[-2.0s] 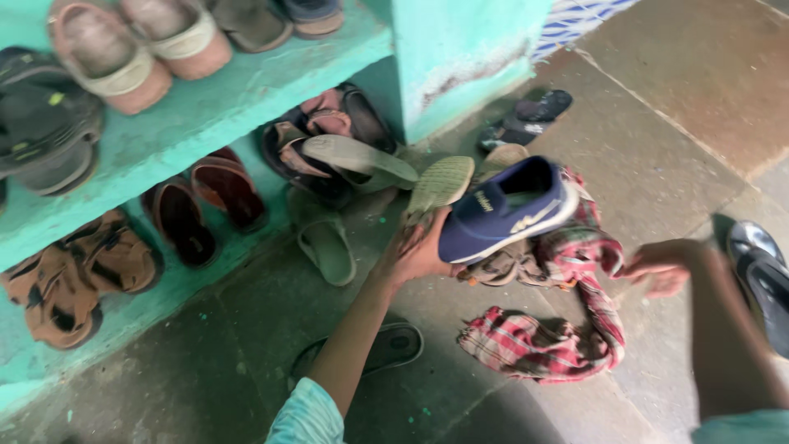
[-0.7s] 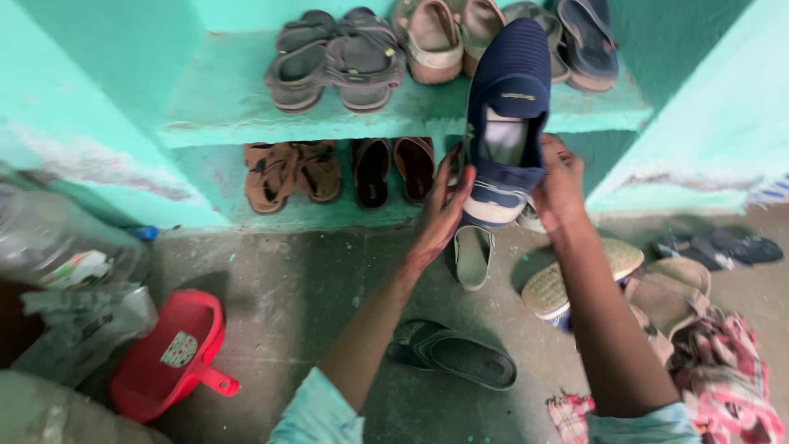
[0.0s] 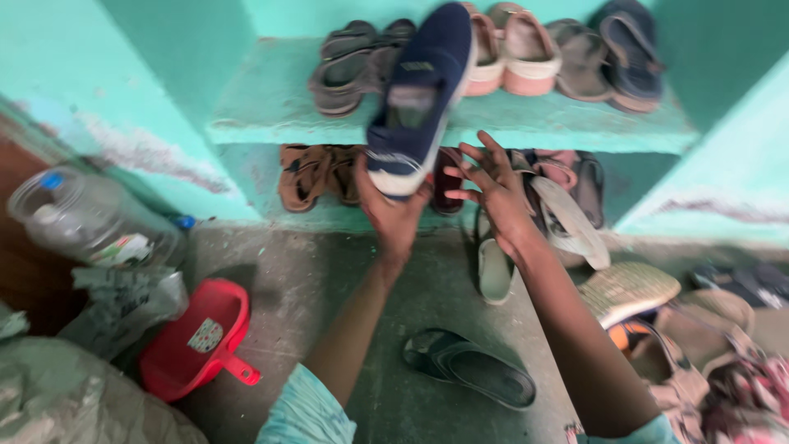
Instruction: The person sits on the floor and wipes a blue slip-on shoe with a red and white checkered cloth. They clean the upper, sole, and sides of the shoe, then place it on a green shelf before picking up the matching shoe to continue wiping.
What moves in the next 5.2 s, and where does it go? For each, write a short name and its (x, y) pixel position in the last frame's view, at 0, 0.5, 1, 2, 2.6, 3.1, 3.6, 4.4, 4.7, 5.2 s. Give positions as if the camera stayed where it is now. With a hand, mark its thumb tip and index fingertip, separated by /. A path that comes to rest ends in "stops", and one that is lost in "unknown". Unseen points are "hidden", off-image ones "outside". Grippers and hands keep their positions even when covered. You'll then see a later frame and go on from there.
navy blue slip-on shoe: (422, 99) (224, 91) (207, 80) (200, 78) hidden hidden hidden hidden hidden hidden
navy blue slip-on shoe: (626, 294) (626, 294) (626, 294) (626, 294) (626, 294) (626, 294) (625, 314) (616, 288) (583, 316) (578, 291)
red and white checkered cloth: (746, 401) (746, 401) (746, 401) (746, 401) (746, 401) (746, 401) outside outside (698, 398) (677, 356)
left hand: (427, 181)/(366, 150) (260, 132)/(192, 111) (247, 152)/(236, 127) (378, 164)/(390, 139) (594, 302)/(614, 271) (592, 353)/(618, 329) (575, 350)/(607, 334) (580, 305)/(566, 275) (546, 319)/(540, 286) (557, 313)/(540, 284)
right hand: (470, 165)/(480, 134) (351, 169)/(356, 129) (315, 183)/(317, 148) (393, 178)/(410, 139) (638, 292)/(668, 267) (736, 427)/(787, 424) (765, 368)/outside outside outside outside

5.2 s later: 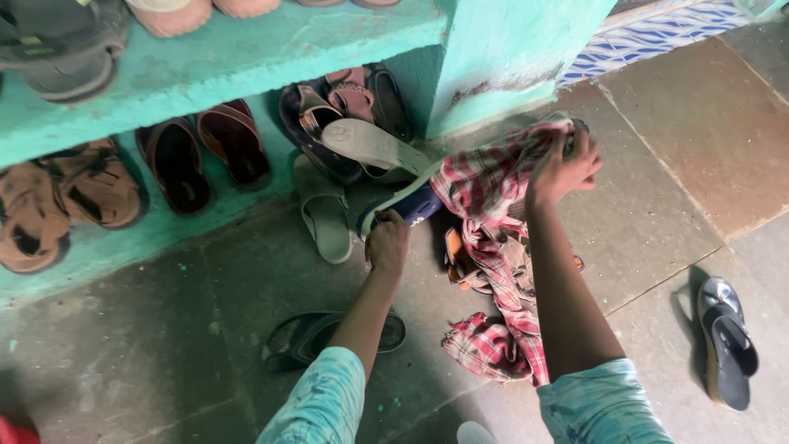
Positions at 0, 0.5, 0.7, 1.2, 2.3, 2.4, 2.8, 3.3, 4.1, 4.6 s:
navy blue slip-on shoe: (409, 203) (426, 208) (401, 221) (416, 224) (394, 224) (412, 214) (406, 211) (398, 207) (402, 216) (393, 215)
red and white checkered cloth: (491, 222) (503, 228) (493, 219) (475, 238) (456, 243) (477, 250) (495, 259) (434, 249) (469, 240) (466, 239)
left hand: (404, 231)/(380, 212) (401, 237)/(388, 242) (394, 251)/(392, 259) (397, 251)/(393, 259) (390, 236)/(378, 241) (389, 236)/(377, 241) (360, 233)/(358, 254) (359, 232)/(354, 255) (360, 233)/(354, 248) (347, 238)/(341, 242)
right hand: (563, 130)/(572, 126) (550, 93)/(545, 103) (421, 185)/(414, 179) (471, 193)/(463, 172) (435, 203)/(425, 188) (475, 190)/(463, 173) (506, 189)/(502, 172) (421, 240)/(403, 227) (464, 211)/(472, 196) (457, 207)/(451, 197)

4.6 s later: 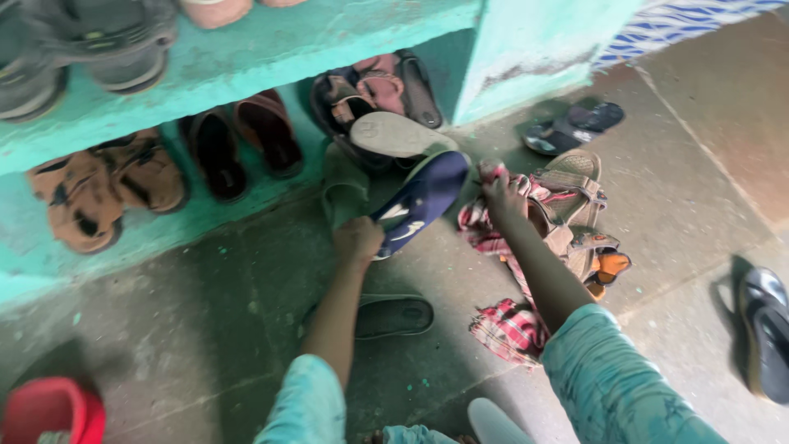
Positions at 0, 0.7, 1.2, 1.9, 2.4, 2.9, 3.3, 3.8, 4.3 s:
navy blue slip-on shoe: (419, 203) (387, 231) (395, 218) (392, 228) (393, 217) stops
red and white checkered cloth: (493, 228) (486, 215) (491, 236) (482, 213) (503, 198) (483, 226) (505, 236) (507, 203) (536, 226)
left hand: (374, 224)/(368, 228) (393, 256)/(385, 197) (392, 251)/(388, 198) (395, 255)/(385, 200) (391, 254)/(384, 198) stops
right hand: (485, 196)/(478, 186) (430, 213)/(424, 188) (463, 196)/(464, 176) (455, 204)/(447, 189) (450, 196)/(445, 175) (461, 180)/(462, 168) (509, 155)/(512, 149) (604, 97)/(601, 86) (465, 195)/(458, 197)

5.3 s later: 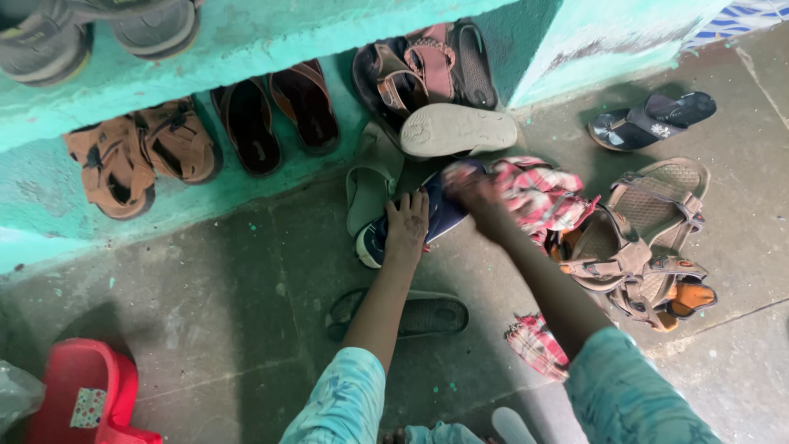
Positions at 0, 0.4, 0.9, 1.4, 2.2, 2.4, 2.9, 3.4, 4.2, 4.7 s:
navy blue slip-on shoe: (428, 210) (428, 207) (430, 208) (430, 214) (436, 207) (433, 206) (490, 130) (519, 160) (516, 156) (524, 162)
red and white checkered cloth: (536, 203) (547, 199) (543, 203) (533, 203) (542, 239) (539, 236) (566, 264) (592, 287) (585, 277) (563, 267)
left hand: (421, 252)/(421, 191) (422, 248)/(420, 191) (425, 248)/(427, 192) (425, 247)/(426, 193) (421, 255)/(428, 191) (418, 248)/(424, 188) (488, 200)/(449, 130) (507, 237)/(487, 154) (497, 222)/(497, 151) (499, 228)/(511, 157)
right hand: (479, 218)/(455, 188) (490, 196)/(472, 169) (480, 188)/(461, 163) (473, 208)/(443, 184) (539, 200)/(528, 185) (552, 204)/(547, 162) (486, 220)/(499, 177) (610, 90)/(633, 40) (576, 110)/(590, 51) (569, 110)/(595, 62)

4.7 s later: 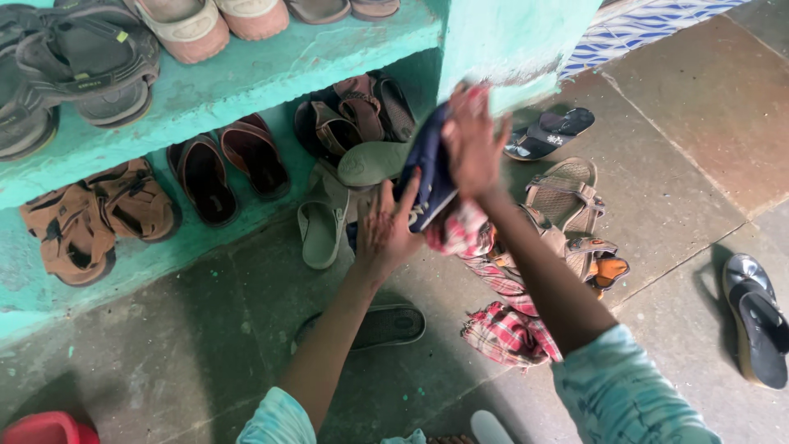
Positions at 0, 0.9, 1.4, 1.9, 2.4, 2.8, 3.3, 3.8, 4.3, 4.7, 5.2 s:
navy blue slip-on shoe: (425, 173) (361, 122) (351, 138) (299, 132) (296, 144) (333, 144) (405, 165) (416, 174) (382, 150) (402, 112) (343, 127)
red and white checkered cloth: (478, 253) (479, 267) (471, 272) (456, 256) (465, 273) (459, 253) (465, 258) (471, 266) (456, 249) (456, 257) (452, 248)
left hand: (421, 231)/(413, 169) (383, 147)/(344, 118) (366, 133)/(387, 123) (313, 118)/(285, 140) (286, 128)/(293, 134) (278, 139)/(318, 112) (405, 185)/(394, 149) (435, 217)/(407, 147) (399, 196)/(388, 130) (336, 146)/(339, 143) (295, 141)/(331, 134)
right hand: (448, 128)/(460, 91) (397, 144)/(386, 103) (407, 174)/(382, 151) (458, 201)/(433, 184) (423, 226)/(395, 201) (480, 186)/(469, 148) (441, 152)/(440, 99) (456, 108)/(442, 97) (457, 143)/(451, 145) (481, 145)/(461, 153) (477, 181)/(472, 148)

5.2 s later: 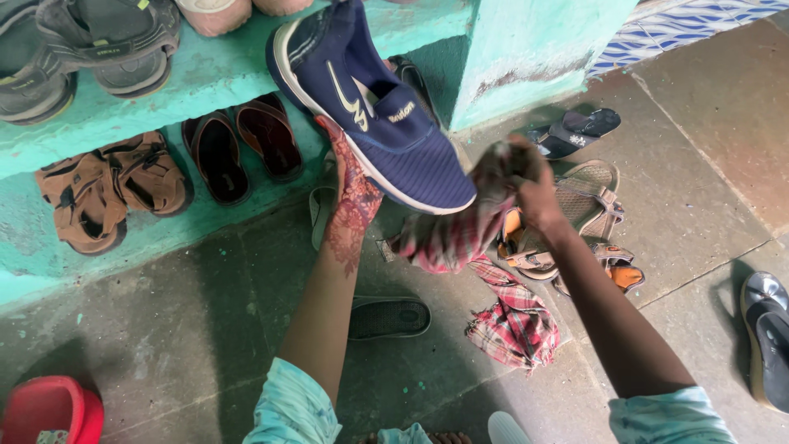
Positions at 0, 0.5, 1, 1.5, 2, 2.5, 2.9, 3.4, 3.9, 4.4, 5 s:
navy blue slip-on shoe: (370, 113) (360, 121) (364, 119) (348, 112) (366, 120) (350, 116) (366, 114) (382, 126) (417, 136) (427, 155) (416, 108)
red and white checkered cloth: (469, 247) (473, 245) (486, 237) (458, 200) (475, 233) (478, 248) (475, 253) (478, 261) (484, 240) (490, 253) (479, 166)
left hand: (321, 123)/(357, 119) (306, 124)/(344, 113) (326, 125)/(363, 110) (338, 147)/(355, 141) (333, 126)/(349, 119) (315, 123)/(330, 116) (331, 123)/(346, 116) (357, 124)/(368, 118) (414, 143)/(414, 139) (409, 157)/(425, 160) (437, 110)/(426, 97)
right hand: (501, 181)/(499, 146) (501, 186)/(497, 167) (587, 101)/(575, 120) (394, 214)/(373, 167) (456, 136)/(459, 105) (496, 187)/(483, 154) (484, 215)/(457, 188) (442, 210)/(444, 183) (480, 153)/(470, 122) (478, 178)/(470, 152) (513, 11)/outside

